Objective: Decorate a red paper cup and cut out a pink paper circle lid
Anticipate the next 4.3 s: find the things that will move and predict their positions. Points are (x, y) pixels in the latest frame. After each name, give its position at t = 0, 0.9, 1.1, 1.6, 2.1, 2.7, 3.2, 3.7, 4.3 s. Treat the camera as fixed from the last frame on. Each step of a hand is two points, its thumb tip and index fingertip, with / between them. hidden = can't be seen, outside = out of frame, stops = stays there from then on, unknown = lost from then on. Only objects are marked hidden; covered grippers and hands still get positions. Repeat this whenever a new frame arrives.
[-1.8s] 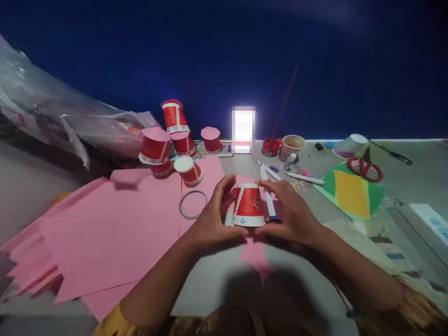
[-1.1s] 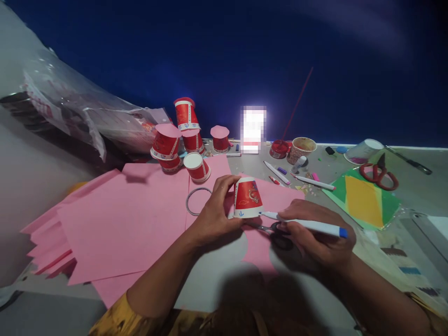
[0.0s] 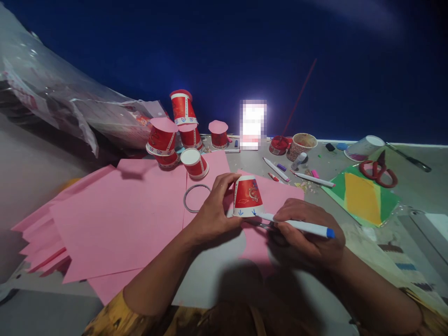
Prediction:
red paper cup with blue rim drawings: (248, 196) (249, 192) (250, 193) (250, 193) (249, 192) (256, 200) (248, 190) (237, 179) (241, 191)
white marker with blue end: hidden hidden hidden hidden hidden hidden (329, 170) (277, 180) (282, 190)
left hand: (253, 218)/(246, 177) (248, 214)/(242, 174) (248, 216)/(242, 174) (248, 216)/(242, 174) (248, 216)/(240, 174) (251, 230)/(250, 180) (248, 213)/(238, 173) (242, 201)/(225, 168) (230, 215)/(234, 170)
right hand: (280, 221)/(274, 225) (293, 214)/(287, 215) (293, 214)/(286, 214) (292, 217)/(286, 218) (295, 212)/(288, 215) (265, 235)/(270, 178) (284, 187)/(283, 175) (264, 205)/(258, 184) (265, 202)/(260, 196)

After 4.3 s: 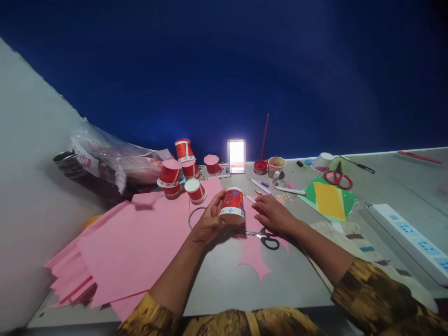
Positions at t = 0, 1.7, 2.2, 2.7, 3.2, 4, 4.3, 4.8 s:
red paper cup with blue rim drawings: (233, 205) hidden (234, 201) (242, 210) (232, 201) stops
plain white marker: (290, 190) (290, 190) (290, 190) (290, 190) (286, 189) (280, 186) (277, 187) (273, 187)

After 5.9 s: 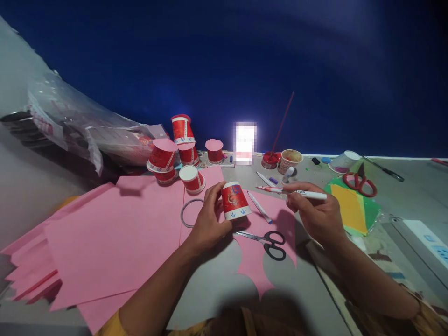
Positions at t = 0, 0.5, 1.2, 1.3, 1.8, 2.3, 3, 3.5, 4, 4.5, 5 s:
long red paintbrush: (282, 124) (282, 124) (282, 124) (280, 125) (283, 127) (287, 130) (330, 197) (321, 205) (317, 208) stops
left hand: (245, 220)/(228, 183) (236, 211)/(219, 182) (236, 209)/(217, 183) (237, 209)/(217, 184) (238, 206)/(220, 184) (243, 205)/(224, 185) (236, 211)/(219, 180) (239, 224)/(233, 186) (239, 228)/(234, 186) (239, 228)/(234, 188) (243, 228)/(234, 189)
right hand: (289, 194)/(283, 188) (266, 201)/(258, 193) (275, 131)/(283, 132) (271, 133)/(277, 132) unknown

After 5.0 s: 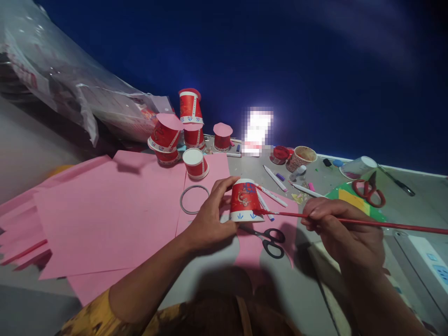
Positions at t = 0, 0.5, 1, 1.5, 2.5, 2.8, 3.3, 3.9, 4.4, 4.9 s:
long red paintbrush: (354, 221) (357, 221) (354, 225) (358, 224) (364, 231) (364, 235) (364, 232) (367, 234) (358, 240) (361, 224)
left hand: (246, 224)/(242, 181) (245, 225)/(243, 181) (244, 227)/(244, 183) (241, 225)/(244, 181) (245, 221)/(238, 180) (242, 219)/(236, 179) (240, 218)/(236, 179) stops
right hand: (322, 216)/(314, 220) (325, 215)/(317, 219) (319, 219)/(311, 222) (328, 217)/(321, 220) (328, 222)/(321, 223) (322, 224)/(319, 224) (328, 221)/(323, 222) (327, 223)/(323, 222) (315, 232)/(312, 231) (323, 215)/(324, 217)

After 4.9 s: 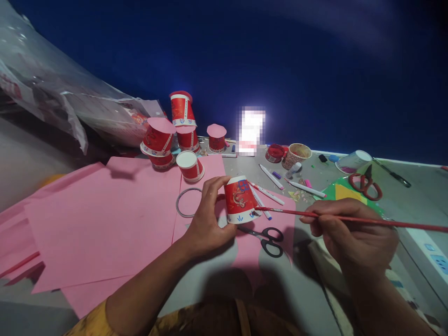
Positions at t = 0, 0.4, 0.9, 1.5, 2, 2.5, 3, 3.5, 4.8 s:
red paper cup with blue rim drawings: (240, 200) (242, 201) (235, 194) (230, 189) stops
long red paintbrush: (354, 219) (344, 196) (362, 192) (424, 175) (321, 129) (327, 130) (313, 133) (321, 130) (353, 120)
left hand: (233, 220)/(233, 180) (236, 219)/(234, 180) (227, 206)/(236, 181) (223, 200)/(230, 177) (222, 198)/(226, 174) (222, 196)/(225, 174) (222, 196)/(225, 172) (223, 197)/(224, 172) (222, 198)/(226, 176)
right hand: (316, 212)/(318, 214) (313, 191)/(311, 201) (312, 180)/(309, 190) (334, 151)/(325, 161) (301, 143)/(300, 151) (303, 141)/(299, 149) (295, 148)/(295, 155) (299, 143)/(295, 151) (319, 127)/(316, 141)

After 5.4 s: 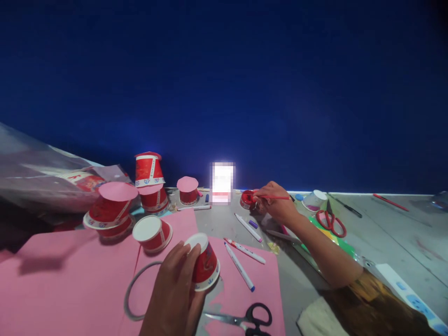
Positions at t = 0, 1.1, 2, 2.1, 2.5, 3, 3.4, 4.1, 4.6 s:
red paper cup with blue rim drawings: (203, 261) (203, 261) (203, 261) (203, 261) (203, 261) (203, 261) (203, 259) (202, 260) (207, 269)
long red paintbrush: (271, 197) (270, 171) (273, 187) (276, 182) (263, 179) (273, 177) (262, 175) (268, 178) (309, 222)
left hand: (194, 276)/(197, 248) (195, 275)/(197, 247) (195, 276)/(196, 247) (196, 276)/(196, 246) (195, 275)/(196, 246) (195, 275)/(195, 245) (194, 276)/(195, 246) (195, 276)/(195, 246) (214, 286)/(194, 245)
right hand: (253, 197)/(253, 201) (258, 181)/(258, 186) (258, 196)/(257, 200) (258, 192)/(256, 195) (252, 190)/(254, 192) (256, 189)/(254, 193) (251, 187)/(254, 193) (256, 185)/(260, 192) (298, 216)/(291, 220)

